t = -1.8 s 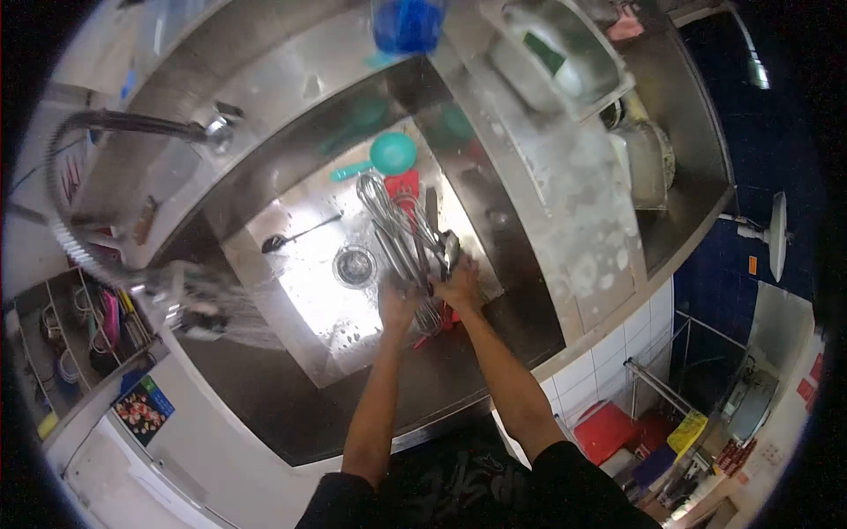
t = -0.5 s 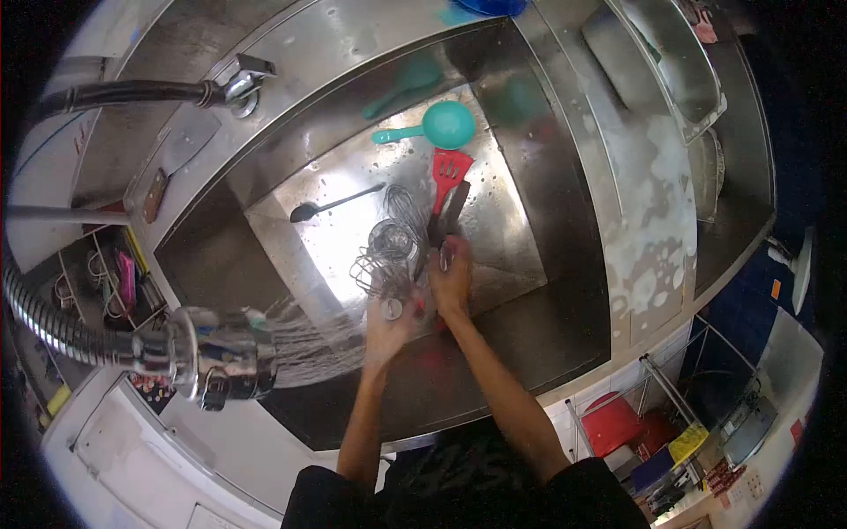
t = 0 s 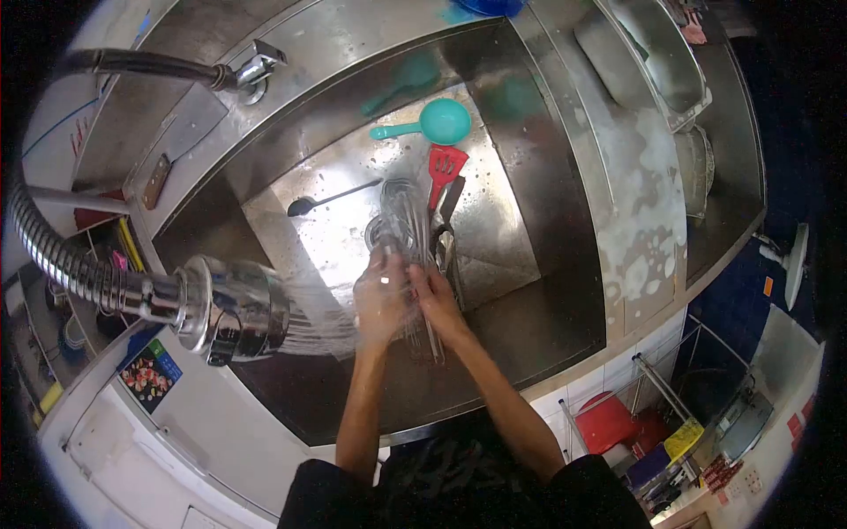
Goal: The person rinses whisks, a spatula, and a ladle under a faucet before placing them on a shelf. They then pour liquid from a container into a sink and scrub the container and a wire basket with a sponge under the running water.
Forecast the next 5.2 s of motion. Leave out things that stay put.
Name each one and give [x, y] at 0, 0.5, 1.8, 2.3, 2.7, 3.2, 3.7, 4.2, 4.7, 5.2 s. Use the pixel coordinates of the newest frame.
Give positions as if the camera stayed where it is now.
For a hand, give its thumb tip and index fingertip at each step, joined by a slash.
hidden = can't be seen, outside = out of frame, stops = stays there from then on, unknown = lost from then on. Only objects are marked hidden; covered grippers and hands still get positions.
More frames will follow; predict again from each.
bunch of metal whisks: [408, 251] [416, 276] [449, 239] [435, 244] [414, 253] [421, 236] [427, 251] [403, 235] [493, 230] [456, 236]
pink plastic spoon: [418, 305] [420, 312] [334, 192] [386, 274] [386, 313] [389, 298] [388, 311] [388, 292] [433, 257] [434, 263]
black long-handled spoon: [324, 201] [324, 201] [312, 202] [393, 235] [381, 285] [390, 245] [382, 254] [392, 238] [452, 199] [442, 221]
left hand: [392, 255]/[386, 248] [414, 335]/[402, 330] [345, 186]/[324, 182] [397, 280]/[376, 251] [399, 310]/[399, 316] [391, 308]/[373, 291] [372, 259]/[347, 235] [343, 249]/[344, 238] [442, 257]/[430, 246] [413, 257]/[407, 243]
right hand: [414, 265]/[410, 260] [440, 266]/[414, 287] [436, 269]/[440, 271] [416, 268]/[417, 260] [400, 307]/[393, 295] [402, 291]/[395, 271] [412, 302]/[402, 279] [402, 302]/[392, 272] [445, 278]/[445, 253] [440, 274]/[444, 256]

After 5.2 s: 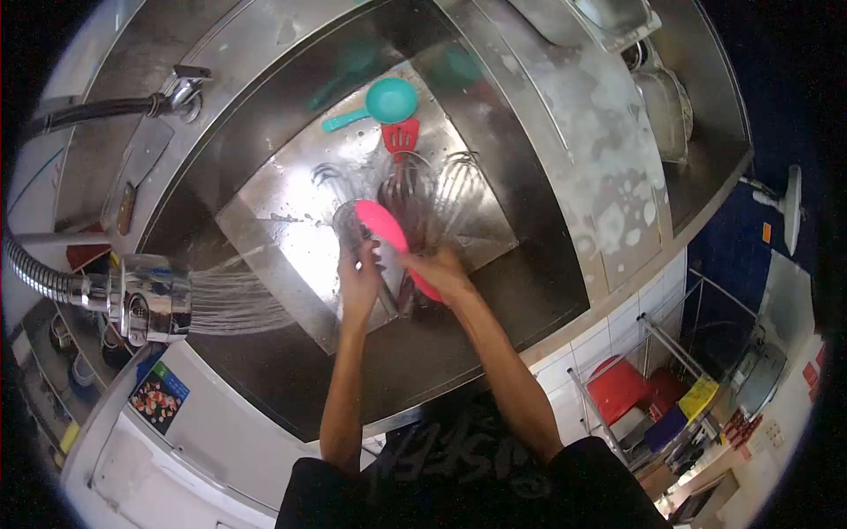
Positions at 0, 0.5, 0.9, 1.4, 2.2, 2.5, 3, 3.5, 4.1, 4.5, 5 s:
bunch of metal whisks: [410, 212] [392, 219] [283, 251] [440, 210] [434, 212] [439, 208] [447, 206] [449, 208] [445, 213] [447, 212] [416, 223]
pink plastic spoon: [393, 242] [362, 271] [286, 305] [422, 245] [416, 243] [418, 239] [423, 231] [424, 233] [424, 233] [424, 234] [395, 244]
black long-handled spoon: [368, 195] [356, 220] hidden hidden hidden hidden [438, 189] [436, 192] hidden hidden hidden
metal tongs with red grip: hidden hidden [419, 243] [364, 278] [313, 303] [297, 294] [361, 102] [367, 263] [360, 323] [290, 360] [274, 346]
teal plastic ladle: [384, 103] [384, 103] [384, 103] [384, 103] [384, 103] [384, 103] [385, 103] [351, 230] [338, 265] [305, 281] [306, 260]
left hand: [370, 239]/[364, 226] [335, 299]/[340, 282] [403, 292]/[398, 285] [375, 275]/[367, 263] [327, 287]/[332, 278] [303, 289]/[317, 278] [367, 123]/[342, 98] [370, 275]/[348, 261] [361, 329]/[332, 299] [311, 351]/[334, 317] [301, 363]/[327, 334]
right hand: [398, 252]/[402, 234] [373, 304]/[356, 280] [311, 342]/[294, 328] [429, 267]/[424, 240] [417, 261]/[415, 241] [421, 256]/[422, 248] [425, 252]/[427, 244] [423, 249]/[425, 241] [425, 249]/[421, 245] [427, 246]/[423, 245] [397, 270]/[393, 267]

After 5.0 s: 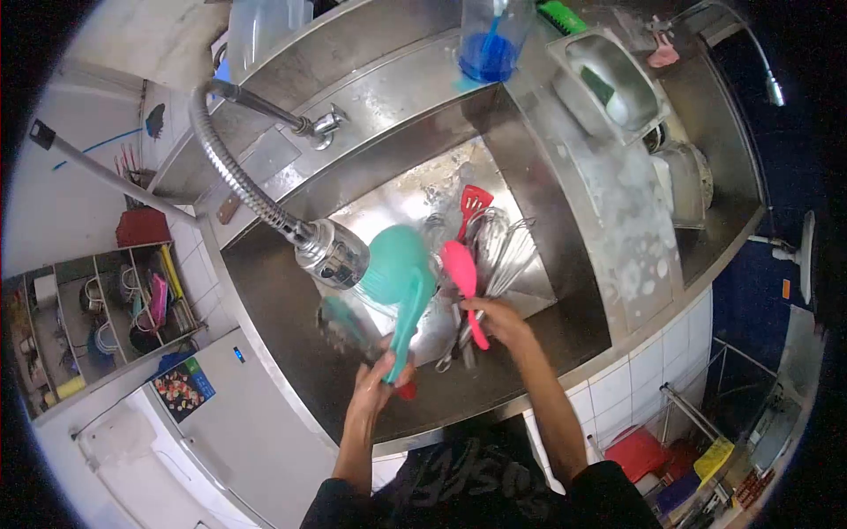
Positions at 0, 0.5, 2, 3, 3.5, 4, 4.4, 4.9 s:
bunch of metal whisks: [483, 267] [422, 269] outside outside outside outside stops
pink plastic spoon: [464, 282] [402, 289] hidden outside outside stops
metal tongs with red grip: [360, 341] [322, 405] outside outside outside stops
teal plastic ladle: [402, 278] [328, 372] outside outside outside outside stops
red slotted spatula: [471, 212] [471, 212] [471, 212] [471, 212] [471, 212] [471, 212] [471, 212] [460, 235]
left hand: [389, 351]/[408, 338] [336, 410]/[347, 403] outside outside outside [461, 258]/[470, 255] [384, 270]/[397, 267] [456, 274]/[445, 261]
right hand: [465, 301]/[459, 300] [396, 310]/[384, 301] unknown

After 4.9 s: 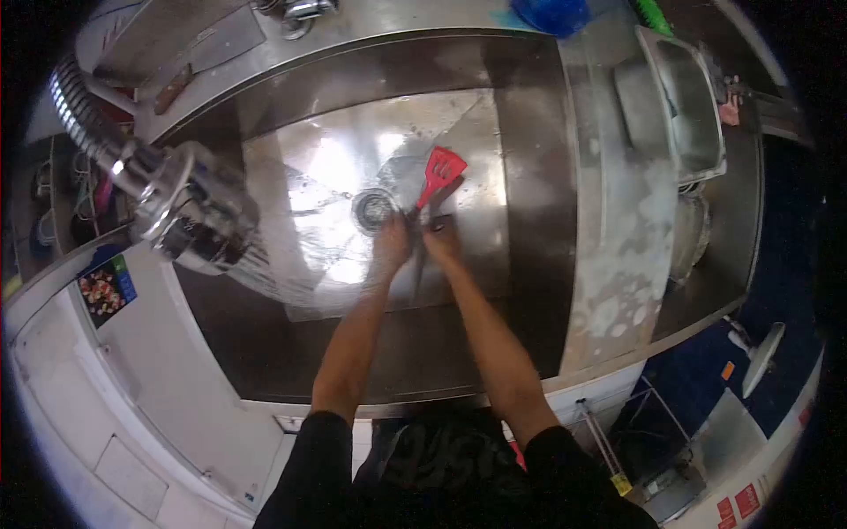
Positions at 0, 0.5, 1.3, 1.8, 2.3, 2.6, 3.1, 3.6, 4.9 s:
red slotted spatula: [430, 188] [371, 273] [330, 277] [330, 246] [340, 164] [337, 146] [396, 96] hidden hidden
grey slotted spatula: [431, 218] [397, 252] [343, 273] [353, 247] [347, 196] [350, 191] [359, 154] hidden hidden
left hand: [411, 230]/[403, 211] [348, 341]/[351, 336] [327, 348]/[316, 333] [347, 321]/[346, 316] [352, 274]/[341, 271] [379, 269]/[377, 278] [446, 257]/[462, 245] [519, 233]/[500, 184] [302, 252]/[326, 230]
right hand: [422, 218]/[434, 216] [399, 250]/[380, 253] [347, 284]/[342, 277] [398, 313]/[402, 300] [524, 343]/[528, 337] [416, 312]/[415, 284] [463, 335]/[424, 318] unknown

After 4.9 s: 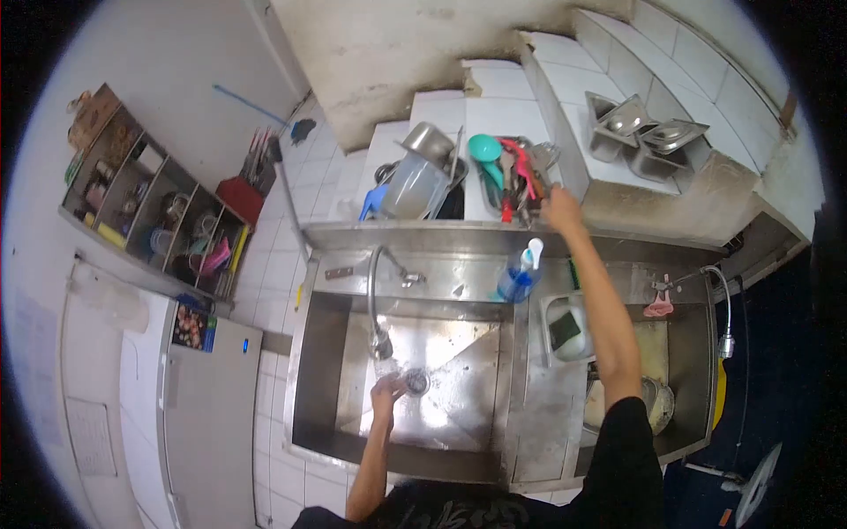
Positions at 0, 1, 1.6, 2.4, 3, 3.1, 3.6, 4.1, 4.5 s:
shallow steel pan: [608, 352] [608, 352] [608, 352] [619, 348] [653, 377] [652, 383] [654, 426] [658, 418] [667, 411]
deep steel pan: [620, 408] [620, 408] [620, 408] [620, 408] [611, 404] [614, 403] [722, 392] [786, 375] [796, 373]
left hand: [387, 373]/[397, 370] [387, 327]/[378, 314] [479, 384]/[479, 377] [617, 366]/[605, 356] [652, 389]/[643, 398] [649, 401]/[642, 407] [650, 437]/[642, 443] [652, 428]/[643, 435] [661, 422]/[652, 429]
right hand: [547, 196]/[554, 189] [552, 528]/[549, 526] [645, 528]/[646, 525] [665, 500]/[664, 499] [621, 417]/[617, 416] [624, 417]/[625, 411] [721, 392]/[723, 388] [771, 393]/[773, 392] [781, 395]/[783, 397]

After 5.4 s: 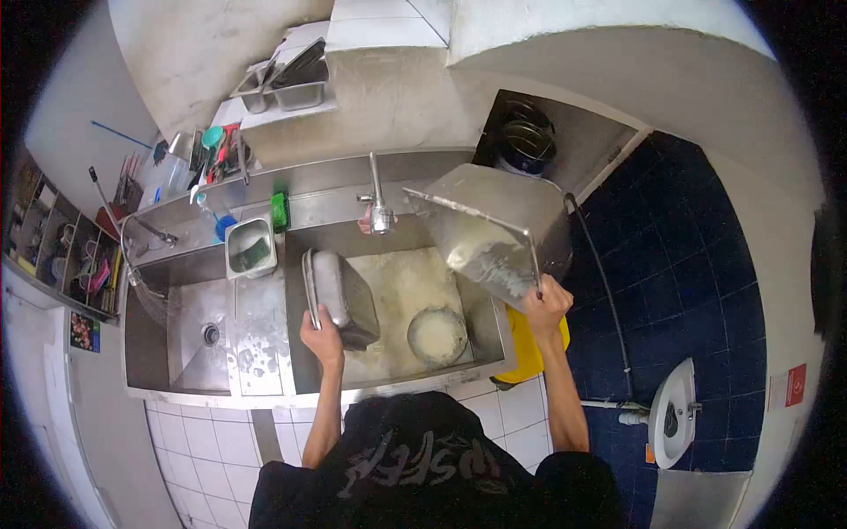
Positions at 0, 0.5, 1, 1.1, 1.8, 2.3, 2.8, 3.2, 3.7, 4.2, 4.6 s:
shallow steel pan: [340, 298] [350, 318] [341, 336] [335, 333] [328, 332] [328, 332] [328, 332] [328, 332] [328, 332] [350, 329] [353, 290]
deep steel pan: [492, 233] [428, 317] [381, 332] [377, 328] [369, 327] [363, 339] [381, 325] [384, 346] [377, 322] [388, 324] [409, 316]
round metal bowl: [437, 336] [437, 336] [437, 336] [437, 336] [433, 338] [438, 302] [443, 287] [363, 309] [358, 327] [383, 334] hidden
left hand: [322, 300]/[325, 313] [355, 327]/[345, 321] [367, 349]/[367, 353] [363, 341]/[362, 346] [357, 327]/[357, 341] [350, 339]/[350, 354] [383, 346]/[372, 341] [407, 352]/[403, 343] [340, 345]/[340, 350] [340, 351]/[339, 362] [348, 322]/[343, 321]
right hand: [536, 281]/[538, 284] [427, 319]/[430, 313] [367, 341]/[371, 336] [364, 335]/[366, 334] [450, 340]/[463, 338] [450, 306]/[449, 301] [470, 296]/[473, 297] [382, 301]/[388, 298] [384, 311]/[406, 304] [416, 324]/[420, 324] [448, 324]/[450, 314]

